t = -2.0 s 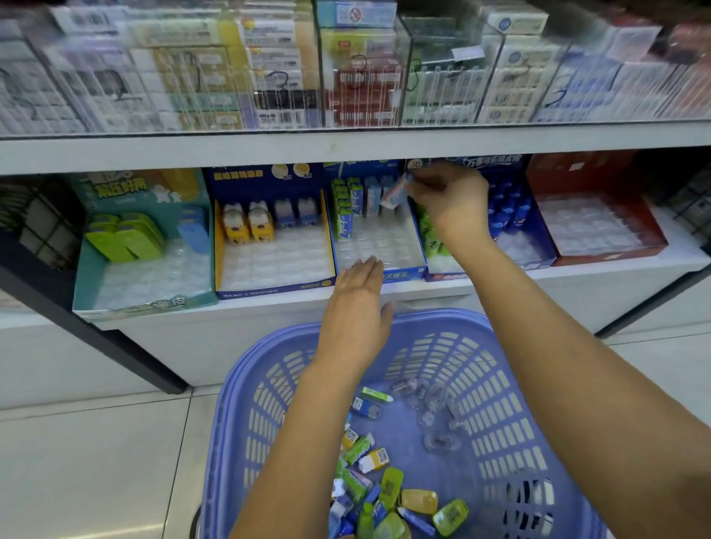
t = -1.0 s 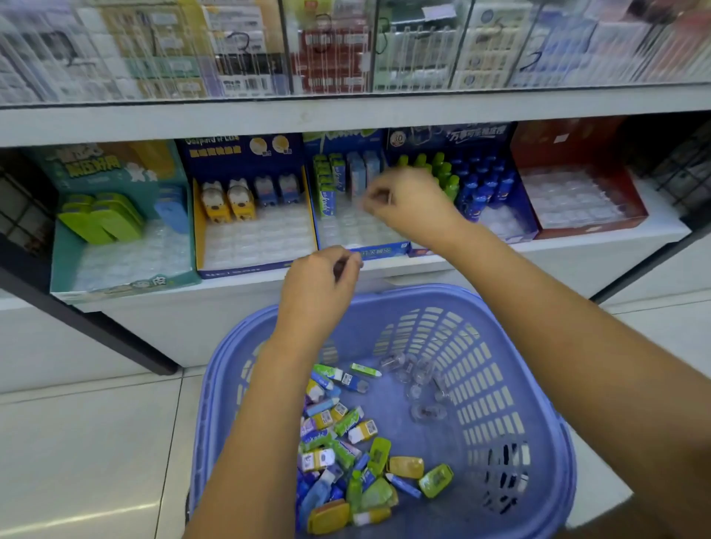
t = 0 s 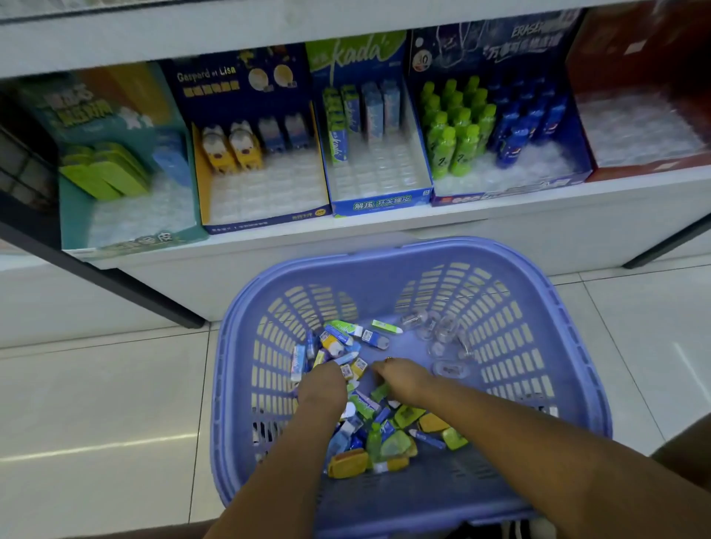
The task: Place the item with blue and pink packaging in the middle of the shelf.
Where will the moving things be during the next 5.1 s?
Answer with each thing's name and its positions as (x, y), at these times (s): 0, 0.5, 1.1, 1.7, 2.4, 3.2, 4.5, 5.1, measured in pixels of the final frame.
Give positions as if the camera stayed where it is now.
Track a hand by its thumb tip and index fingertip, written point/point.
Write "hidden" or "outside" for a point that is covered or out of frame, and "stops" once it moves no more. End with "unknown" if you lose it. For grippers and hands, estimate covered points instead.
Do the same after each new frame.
green kada eraser pack: hidden (388, 268) (360, 105) (355, 123) hidden hidden hidden hidden
green kada eraser pack: hidden (358, 307) (331, 213) (332, 187) (360, 131) stops
left hand: (330, 381)/(329, 378) (354, 308)/(350, 318) (333, 223)/(330, 200) (343, 187)/(336, 170) (357, 183)/(344, 161) (370, 217)/(368, 181) (352, 395)/(353, 386) (361, 234)/(373, 241)
right hand: (392, 383)/(379, 372) (373, 279)/(364, 284) (364, 97)/(360, 86) (355, 107)/(360, 101) (361, 121)/(363, 108) (357, 119)/(354, 111) (396, 410)/(396, 399) (388, 228)/(379, 233)

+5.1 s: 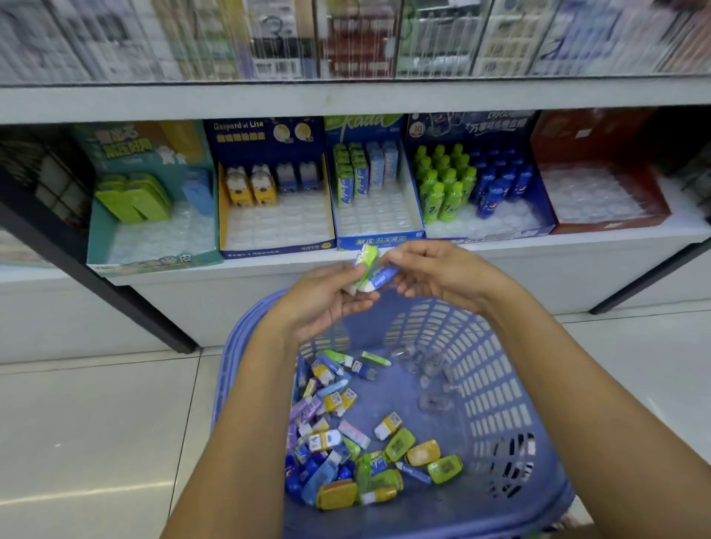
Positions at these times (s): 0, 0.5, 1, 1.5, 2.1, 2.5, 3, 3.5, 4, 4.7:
green kada eraser pack: (382, 276) (368, 180) (364, 189) (364, 187) (364, 187) (364, 187) (364, 187) (364, 187) (364, 187) hidden
green kada eraser pack: (363, 268) (326, 224) (328, 221) (356, 221) (348, 193) stops
green kada eraser pack: hidden hidden hidden hidden hidden hidden hidden hidden (394, 377) (365, 193)
green bottle-shaped eraser: (363, 472) (363, 472) (363, 472) (363, 472) (363, 472) (363, 472) (363, 472) (361, 413) (359, 353) (321, 247)
left hand: (364, 265)/(374, 272) (326, 226)/(334, 233) (328, 223)/(332, 220) (359, 226)/(356, 205) (361, 246)/(359, 221) (356, 237)/(362, 236) (363, 447)/(361, 436) (370, 476)/(357, 463) (364, 343)/(364, 353) (311, 234)/(337, 246)
right hand: (388, 261)/(380, 265) (370, 174)/(373, 161) (368, 184)/(368, 175) (355, 201)/(360, 199) (350, 185)/(350, 174) (355, 201)/(348, 175) (398, 452)/(383, 435) (385, 476)/(387, 458) (402, 370)/(399, 368) (368, 187)/(371, 176)

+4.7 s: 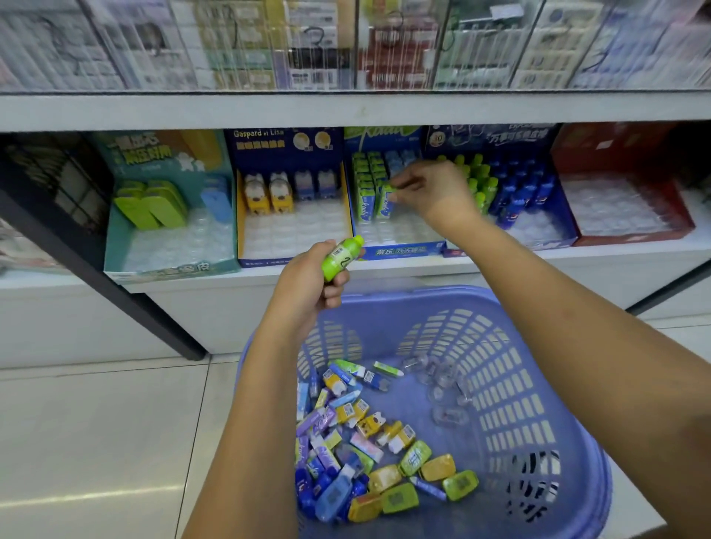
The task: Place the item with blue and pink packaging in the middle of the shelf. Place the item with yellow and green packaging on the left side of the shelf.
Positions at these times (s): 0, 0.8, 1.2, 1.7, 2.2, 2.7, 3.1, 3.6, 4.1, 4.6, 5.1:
green bottle-shaped eraser: (342, 257) (432, 222) (518, 188) (495, 209) stops
lime green eraser case: (414, 457) (414, 457) (414, 457) (414, 457) (414, 457) (417, 460) (419, 463) (425, 438) (428, 281) (328, 202) (142, 208)
lime green eraser case: (399, 498) (399, 498) (399, 498) (399, 498) (399, 498) (399, 498) (404, 502) (404, 455) (372, 291) (243, 233) (102, 273)
left hand: (332, 243)/(357, 255) (413, 210)/(442, 222) (484, 237)/(476, 227) (484, 274)/(482, 229) (481, 276)/(480, 241) (396, 478)/(403, 472) (397, 505)/(404, 479) (408, 454)/(394, 457) (379, 271)/(401, 293) (231, 203)/(270, 219) (110, 261)/(121, 293)
right hand: (388, 196)/(390, 184) (438, 219)/(435, 203) (516, 184)/(523, 168) (495, 208)/(493, 188) (496, 215)/(499, 188) (423, 456)/(402, 439) (432, 461)/(406, 450) (438, 432)/(443, 433) (425, 288)/(411, 278) (303, 212)/(313, 199) (139, 209)/(135, 181)

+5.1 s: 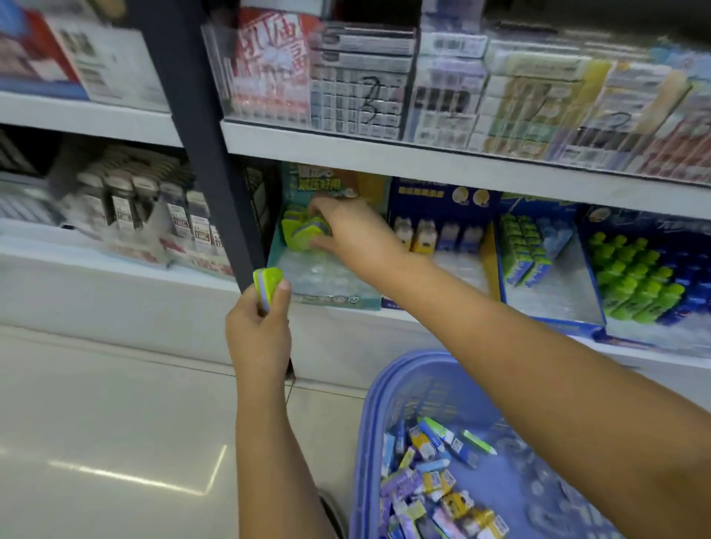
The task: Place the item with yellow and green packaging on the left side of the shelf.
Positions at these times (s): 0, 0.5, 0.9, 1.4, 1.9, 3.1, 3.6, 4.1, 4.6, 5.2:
lime green eraser case: (310, 233) (297, 240) stops
lime green eraser case: (268, 288) (268, 289) (273, 288) (289, 268) (318, 245) stops
yellow eraser case: outside outside outside outside outside outside outside (552, 469) (529, 300) (342, 228)
yellow eraser case: outside outside outside outside outside outside outside (512, 507) (452, 300) (309, 279)
left hand: (280, 279)/(279, 311) (280, 281)/(286, 291) (287, 284)/(289, 290) (298, 271)/(287, 258) (337, 292)/(316, 270) (515, 512)/(513, 510) outside (516, 505)/(505, 501) (451, 301)/(452, 304) (310, 269)/(310, 265)
right hand: (311, 235)/(311, 208) (296, 235)/(296, 219) (290, 235)/(288, 219) (302, 263)/(286, 246) (321, 243)/(320, 227) outside/(540, 526) outside (551, 473)/(535, 465) (523, 299)/(531, 276) (348, 225)/(343, 207)

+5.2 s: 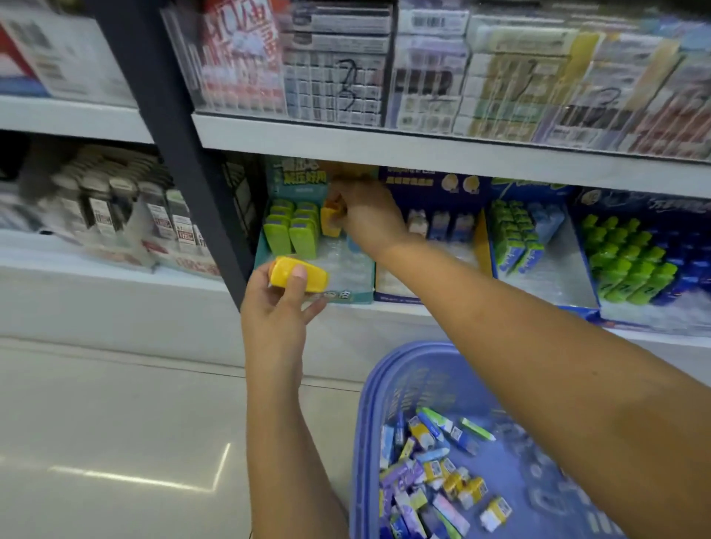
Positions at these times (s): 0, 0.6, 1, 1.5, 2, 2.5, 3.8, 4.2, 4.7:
yellow eraser case: (298, 276) (302, 269) (325, 253) (334, 229) stops
yellow eraser case: hidden hidden hidden hidden hidden hidden outside (495, 502) (414, 301)
yellow eraser case: hidden hidden hidden hidden hidden hidden outside (514, 519) (472, 324)
left hand: (298, 265)/(298, 261) (312, 258)/(308, 243) (322, 245)/(315, 228) (356, 284)/(344, 277) (355, 286)/(345, 277) (357, 284)/(346, 273) outside (474, 494)/(470, 490) (391, 304)/(403, 295)
right hand: (336, 218)/(330, 199) (331, 212)/(337, 189) (316, 249)/(308, 228) (332, 226)/(326, 207) (335, 224)/(331, 205) (331, 222)/(332, 211) outside (511, 511)/(520, 518) (476, 304)/(473, 306)

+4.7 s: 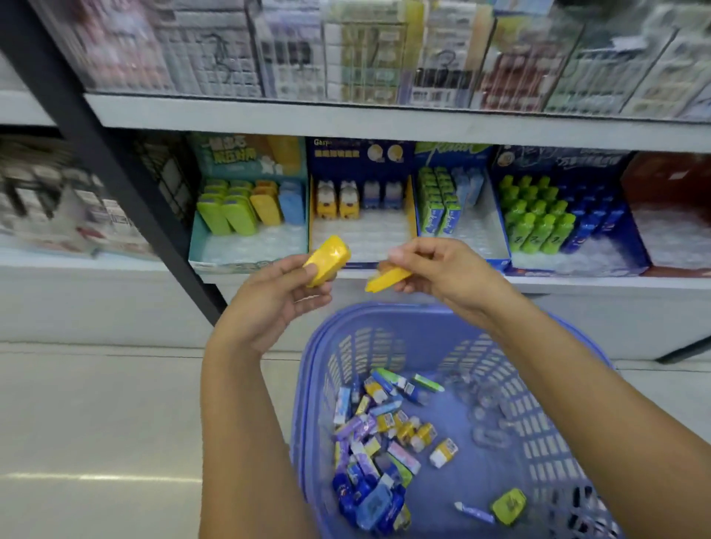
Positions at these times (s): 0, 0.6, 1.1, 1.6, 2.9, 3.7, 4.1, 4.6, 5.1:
lime green eraser case: (509, 506) (509, 506) (509, 506) (509, 506) (509, 506) (509, 506) (509, 506) (505, 503) (477, 407)
yellow eraser case: (327, 260) (229, 252) (234, 242) (282, 206) (263, 228) stops
yellow eraser case: (388, 279) (267, 217) (266, 215) (266, 204) stops
left hand: (315, 267)/(326, 259) (228, 258)/(229, 253) (229, 250)/(226, 242) (259, 230)/(252, 211) (280, 259)/(269, 242) (312, 247)/(311, 261) (399, 416)/(399, 405) (376, 413)/(386, 397) (399, 405)/(384, 402)
right hand: (387, 260)/(386, 262) (268, 213)/(257, 189) (270, 210)/(257, 189) (286, 206)/(283, 184) (275, 227)/(254, 205) (341, 242)/(336, 235) (508, 487)/(482, 464) (515, 498)/(505, 483) (479, 413)/(473, 408)

